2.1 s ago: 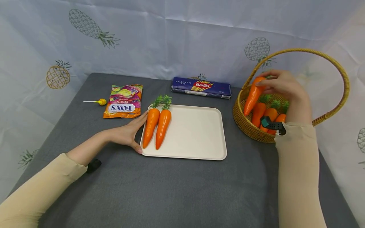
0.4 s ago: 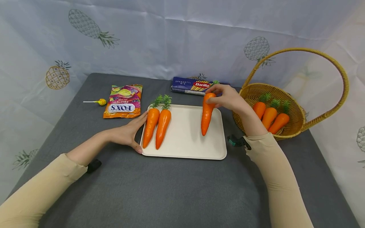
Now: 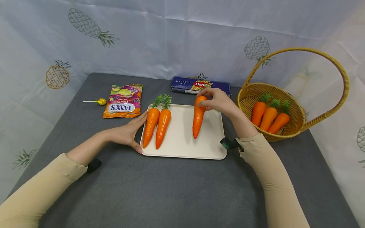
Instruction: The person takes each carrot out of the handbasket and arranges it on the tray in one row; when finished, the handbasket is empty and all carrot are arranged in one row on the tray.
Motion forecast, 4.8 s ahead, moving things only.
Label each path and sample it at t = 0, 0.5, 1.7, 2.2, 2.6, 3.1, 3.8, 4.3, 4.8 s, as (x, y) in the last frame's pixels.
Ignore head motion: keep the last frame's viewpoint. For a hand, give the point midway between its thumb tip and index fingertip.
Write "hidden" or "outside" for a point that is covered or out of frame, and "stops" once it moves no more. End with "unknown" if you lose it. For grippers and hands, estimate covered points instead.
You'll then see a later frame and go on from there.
orange toy carrot: (198, 117) (191, 119) (177, 127) stops
right hand: (198, 100) (189, 104) (174, 113) (172, 115) (173, 115) (172, 115) (173, 114) (176, 111) (183, 103)

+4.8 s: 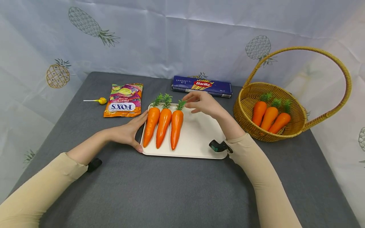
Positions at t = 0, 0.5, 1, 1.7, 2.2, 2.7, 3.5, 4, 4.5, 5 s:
right hand: (184, 103) (198, 90) (215, 83) (241, 77) (254, 81) (262, 83) (268, 90) (266, 94) (262, 97) (257, 100)

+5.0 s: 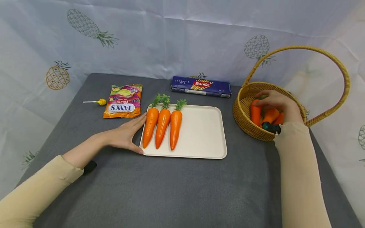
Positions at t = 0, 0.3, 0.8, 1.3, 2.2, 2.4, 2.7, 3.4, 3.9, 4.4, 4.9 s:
orange toy carrot: (255, 114) (256, 114) (259, 113) (263, 104) (251, 101) (247, 103) (239, 106) (222, 114) (210, 121) (201, 125) (194, 127)
right hand: (256, 99) (255, 100) (258, 95) (264, 86) (252, 84) (247, 85) (239, 89) (219, 99) (206, 106) (197, 111) (191, 112)

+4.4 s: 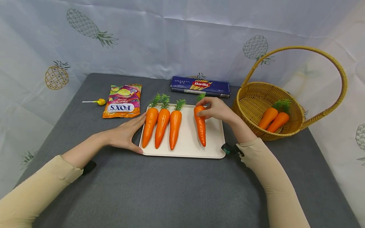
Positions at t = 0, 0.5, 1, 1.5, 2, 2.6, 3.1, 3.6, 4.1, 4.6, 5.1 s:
orange toy carrot: (201, 125) (194, 126) (190, 128) stops
right hand: (196, 110) (190, 112) (186, 115) (185, 115) (185, 115) (184, 115) (187, 114) (193, 107) (206, 93) (227, 81) (248, 78)

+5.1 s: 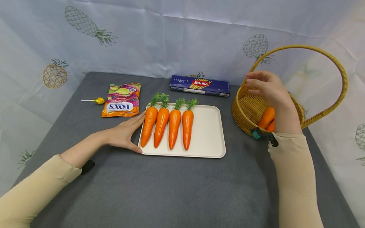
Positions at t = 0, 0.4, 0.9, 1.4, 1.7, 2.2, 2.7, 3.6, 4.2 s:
light orange toy carrot: (267, 118) (267, 118) (267, 118) (267, 118) (267, 118) (266, 118) (264, 118) (263, 117) (263, 111)
right hand: (248, 77) (262, 77) (271, 88) (277, 95) (276, 98) (270, 100) (264, 105) (265, 106) (266, 100)

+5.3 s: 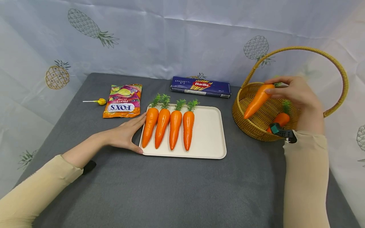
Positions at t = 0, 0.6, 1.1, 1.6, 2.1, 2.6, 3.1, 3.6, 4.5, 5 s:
light orange toy carrot: (258, 100) (244, 104) (232, 109) (221, 114) (210, 122) (205, 126) (202, 128) (200, 131) stops
right hand: (268, 87) (251, 88) (237, 92) (223, 98) (210, 107) (203, 112) (200, 114) stops

